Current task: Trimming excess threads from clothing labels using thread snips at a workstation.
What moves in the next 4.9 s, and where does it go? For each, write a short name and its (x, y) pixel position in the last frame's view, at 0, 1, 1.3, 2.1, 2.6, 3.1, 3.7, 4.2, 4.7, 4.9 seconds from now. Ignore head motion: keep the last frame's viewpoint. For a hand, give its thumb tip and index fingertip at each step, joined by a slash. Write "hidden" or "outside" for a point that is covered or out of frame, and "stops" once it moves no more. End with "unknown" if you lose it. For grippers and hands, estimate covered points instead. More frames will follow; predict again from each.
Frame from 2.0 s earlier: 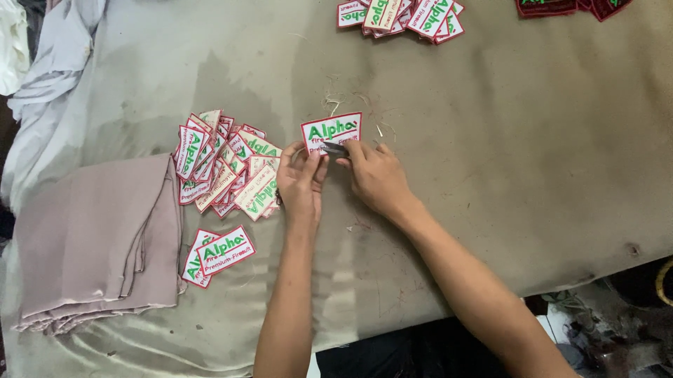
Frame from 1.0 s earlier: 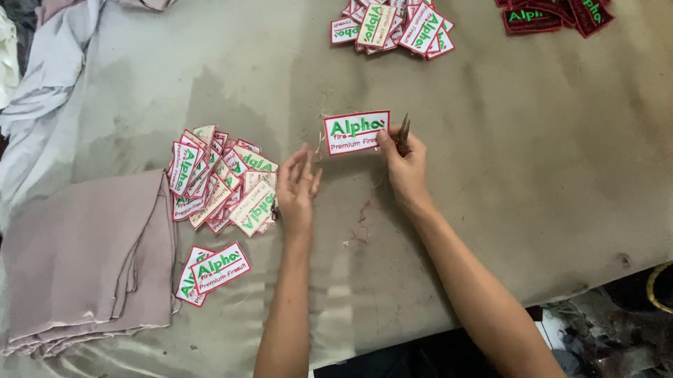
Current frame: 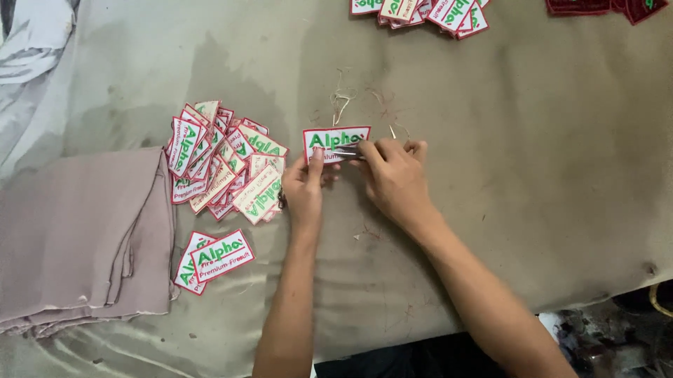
white Alpha label with red border: (336, 145) (335, 140) (337, 139) (334, 136) (318, 132) (328, 137) (327, 135) (330, 145) (341, 156) (334, 155)
metal thread snips: (352, 151) (352, 157) (350, 157) (351, 156) (361, 151) (355, 153) (348, 154) (358, 145) (360, 144) (372, 135)
left hand: (320, 150)/(329, 155) (321, 151)/(331, 159) (329, 150)/(329, 151) (327, 151)/(323, 148) (314, 149)/(308, 138) (331, 151)/(318, 139) (333, 154)/(321, 149) (334, 157)/(331, 157) (340, 160)/(342, 166) (329, 158)/(333, 165)
right hand: (358, 160)/(360, 151) (355, 165)/(356, 156) (351, 164)/(354, 156) (354, 163)/(357, 155) (359, 157)/(365, 152) (350, 161)/(356, 153) (348, 161)/(353, 157) (354, 151)/(360, 144) (359, 151)/(364, 148) (377, 143)/(374, 143)

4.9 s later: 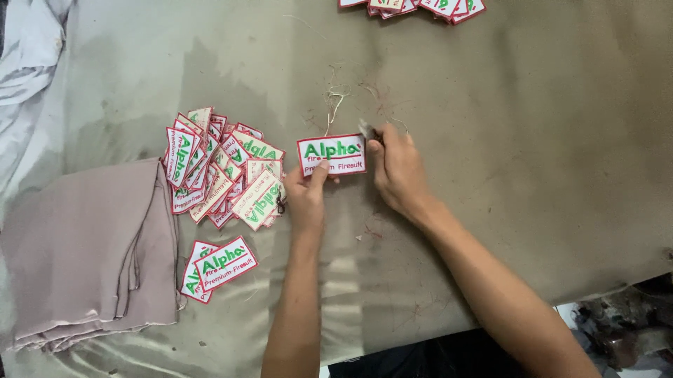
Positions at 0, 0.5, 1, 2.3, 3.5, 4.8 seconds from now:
metal thread snips: (369, 132) (361, 148) (363, 146) (359, 146) (355, 147) (361, 143)
right hand: (374, 141)/(372, 140) (357, 153)/(369, 150) stops

